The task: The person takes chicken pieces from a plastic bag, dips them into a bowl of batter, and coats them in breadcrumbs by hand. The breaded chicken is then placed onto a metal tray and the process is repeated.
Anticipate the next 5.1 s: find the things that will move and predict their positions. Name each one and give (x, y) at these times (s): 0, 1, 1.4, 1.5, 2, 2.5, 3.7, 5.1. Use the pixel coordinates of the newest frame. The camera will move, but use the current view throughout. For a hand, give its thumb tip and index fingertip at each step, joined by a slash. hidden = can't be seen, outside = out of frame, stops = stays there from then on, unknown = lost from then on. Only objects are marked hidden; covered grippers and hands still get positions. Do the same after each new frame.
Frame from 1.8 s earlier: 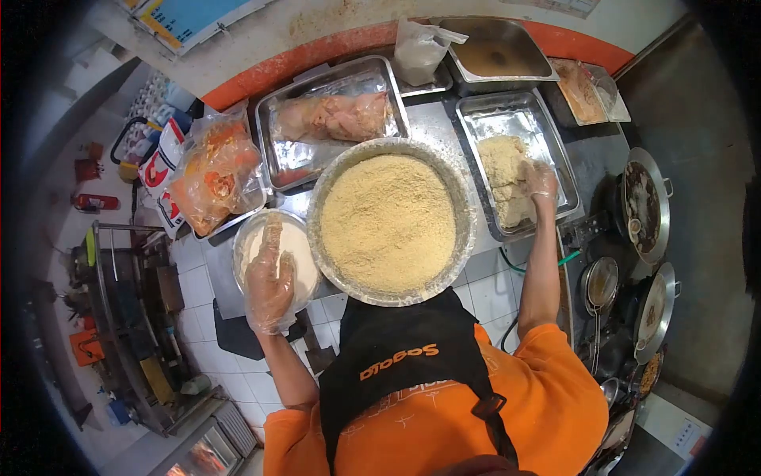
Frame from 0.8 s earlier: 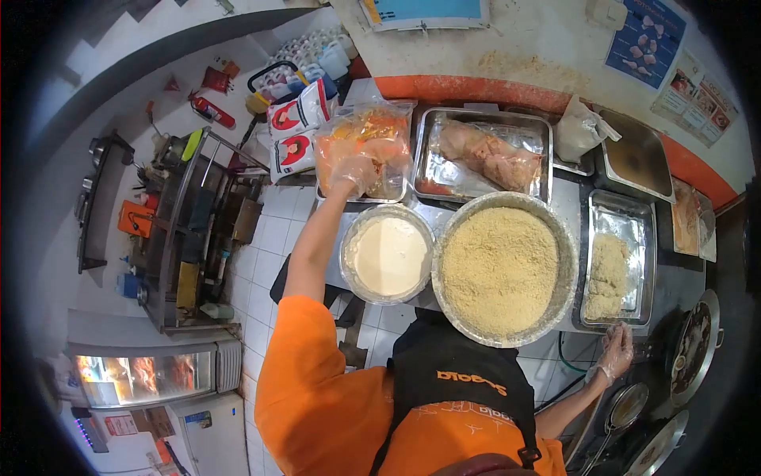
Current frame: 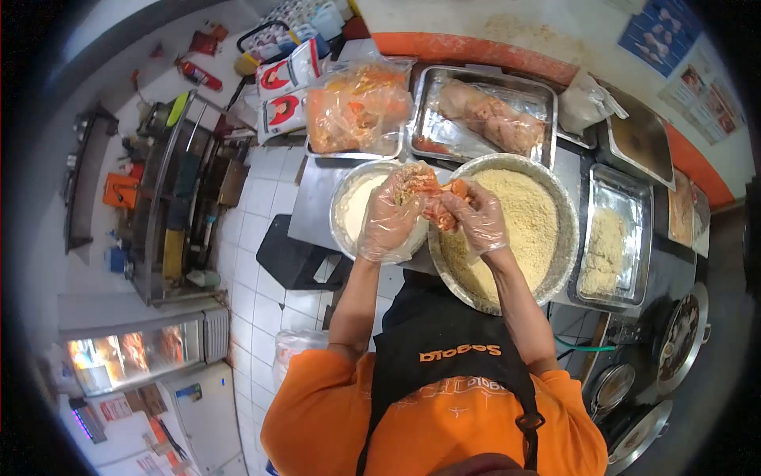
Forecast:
reddish chicken piece: (435, 200) (399, 209) (383, 220) (388, 222) (376, 212) (367, 205) hidden hidden
left hand: (422, 195)/(424, 173) (384, 207)/(383, 193) (392, 229)/(393, 222) (389, 227)/(386, 221) (371, 211)/(367, 204) (368, 202)/(361, 193) (474, 229)/(478, 205) (476, 240)/(490, 209)
right hand: (445, 199)/(444, 190) (440, 204)/(443, 193) (504, 204)/(501, 200) (518, 205)/(515, 201) (488, 253)/(494, 210) (480, 254)/(480, 192) (498, 252)/(508, 250) (487, 253)/(505, 240)

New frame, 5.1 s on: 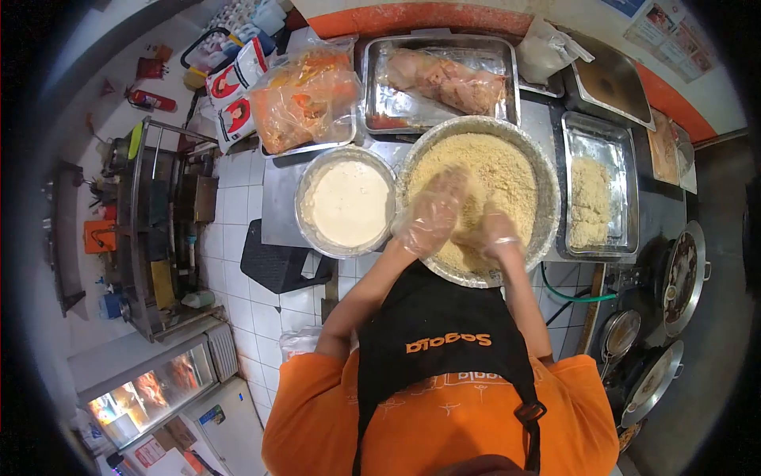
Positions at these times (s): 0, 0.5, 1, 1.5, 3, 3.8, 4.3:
clear plastic chicken bag: (303, 109) (303, 109) (303, 109) (303, 109) (303, 104) (304, 94) (304, 109)
reddish chicken piece: hidden (471, 201) (479, 183) (590, 141) (585, 147) stops
orange chicken piece: hidden hidden hidden hidden hidden (272, 77) (430, 178)
left hand: (449, 213)/(457, 179) (450, 217)/(459, 192) (423, 223)/(436, 186) (364, 241)/(370, 192) (304, 119)/(305, 114) (285, 80)/(277, 78) (421, 189)/(417, 159)
right hand: (463, 224)/(481, 207) (493, 192)/(497, 172) (498, 171)/(498, 164) (602, 140)/(595, 137) (603, 255)/(607, 246) (490, 192)/(488, 171) (443, 174)/(443, 165)

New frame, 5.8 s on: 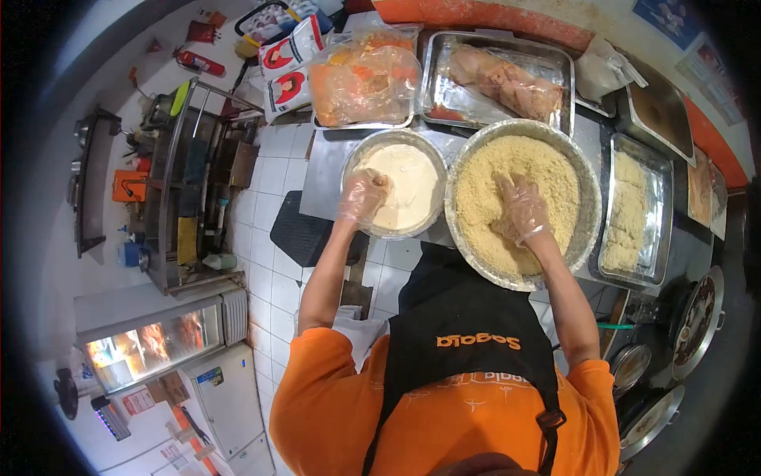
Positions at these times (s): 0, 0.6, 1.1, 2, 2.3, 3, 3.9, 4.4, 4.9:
orange chicken piece: (380, 183) (381, 177) (516, 186) (514, 193) (514, 195) (516, 199) (540, 204) (588, 173) (636, 185)
left hand: (383, 186)/(377, 182) (388, 176)/(377, 171) (497, 184)/(488, 182) (497, 214)/(505, 191) (486, 201)/(501, 170) (487, 208)/(501, 179) (469, 232)/(488, 208) (441, 232)/(451, 201) (396, 243)/(398, 209)
right hand: (497, 224)/(503, 175) (489, 227)/(498, 166) (532, 238)/(552, 215) (531, 200)/(538, 173) (525, 195)/(542, 190) (525, 234)/(538, 226) (535, 197)/(553, 188) (607, 173)/(598, 172) (643, 182)/(641, 182)

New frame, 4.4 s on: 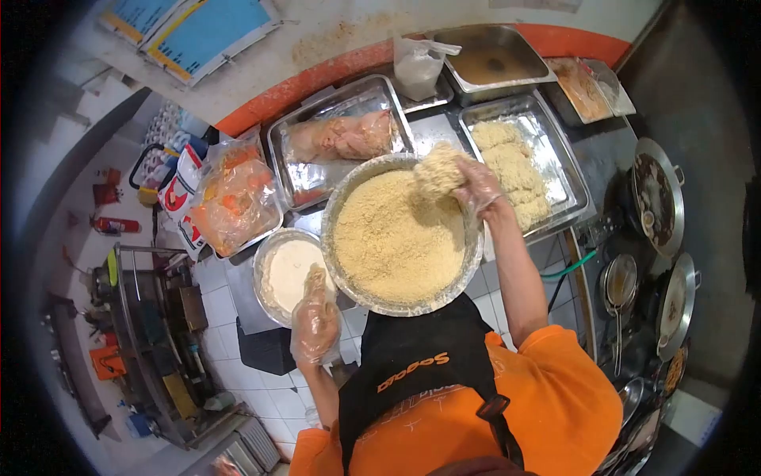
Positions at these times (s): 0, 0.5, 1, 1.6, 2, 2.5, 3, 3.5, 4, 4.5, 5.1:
clear plastic chicken bag: (235, 207) (235, 207) (235, 207) (240, 219) (225, 240) (215, 238) (210, 226) (222, 246) (254, 225) (262, 225) (248, 242)
orange chicken piece: (439, 171) (508, 140) (507, 150) stops
orange chicken piece: hidden hidden hidden hidden hidden hidden hidden hidden (250, 212) (257, 218) (245, 240)
left hand: (330, 305)/(324, 277) (305, 330)/(293, 303) (216, 225)/(216, 214) (241, 211)/(239, 211) (222, 225)/(217, 226) (213, 233)/(205, 228) (212, 238)/(204, 231) (222, 233)/(214, 225) (264, 228)/(256, 219) (272, 226)/(266, 217) (258, 232)/(253, 220)
right hand: (456, 159)/(452, 162) (514, 132)/(513, 133) (523, 157)/(522, 152) (542, 226)/(541, 220) (530, 223)/(532, 219) (527, 252)/(526, 245) (518, 245)/(517, 238) (505, 246)/(505, 238) (490, 238)/(490, 231) (376, 209)/(372, 201) (263, 230)/(250, 208)

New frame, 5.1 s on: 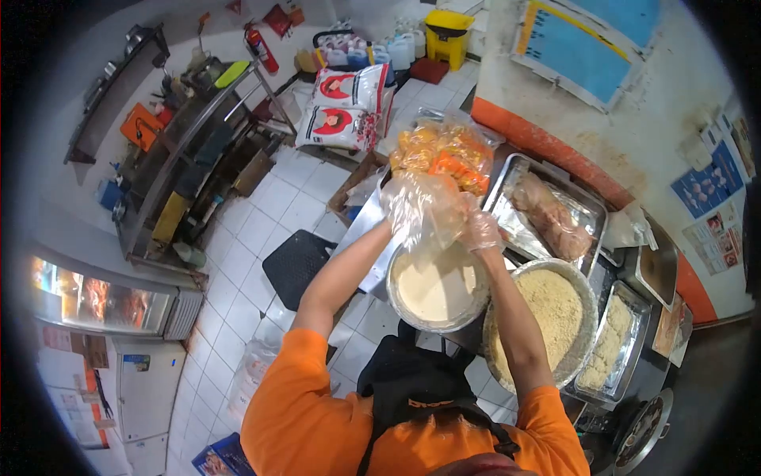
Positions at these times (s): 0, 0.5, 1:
clear plastic chicken bag: (424, 209) (423, 148) (328, 182)
orange chicken piece: (416, 202) (342, 203) (320, 259)
left hand: (435, 210)/(439, 197) (332, 203)/(344, 200) (325, 261)/(324, 251)
right hand: (459, 221)/(467, 195) (442, 171)/(446, 179) (360, 173)/(362, 176)

